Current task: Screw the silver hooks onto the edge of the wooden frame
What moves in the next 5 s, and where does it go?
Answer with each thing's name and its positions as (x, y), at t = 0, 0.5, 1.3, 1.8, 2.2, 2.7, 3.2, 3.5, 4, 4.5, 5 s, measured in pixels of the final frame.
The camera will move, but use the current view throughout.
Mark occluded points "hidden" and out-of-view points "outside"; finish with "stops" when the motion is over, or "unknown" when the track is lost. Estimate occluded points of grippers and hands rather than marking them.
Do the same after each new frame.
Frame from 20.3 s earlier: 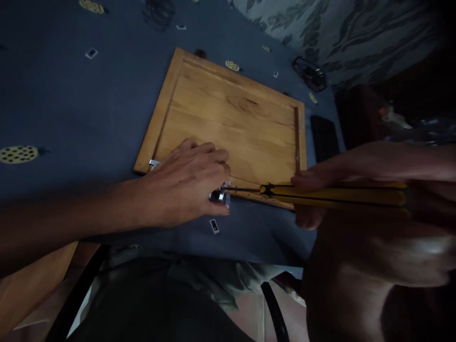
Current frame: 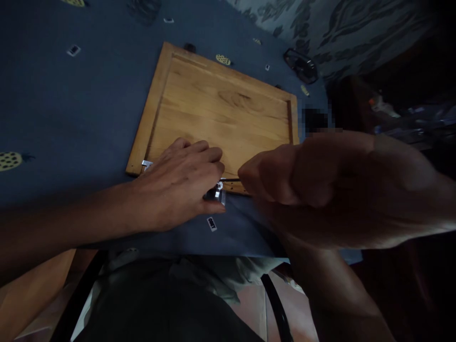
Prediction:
yellow and black screwdriver: hidden hidden (330, 175) hidden hidden hidden hidden hidden (319, 179) (307, 177) hidden

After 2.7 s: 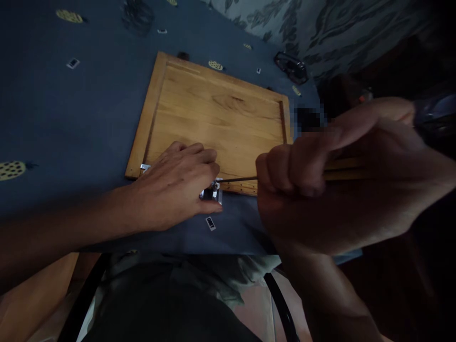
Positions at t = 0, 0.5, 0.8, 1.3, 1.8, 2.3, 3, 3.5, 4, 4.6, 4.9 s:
yellow and black screwdriver: (321, 171) (307, 166) (303, 173) (301, 173) (287, 170) hidden (374, 171) (311, 169) (290, 163) (289, 163) hidden

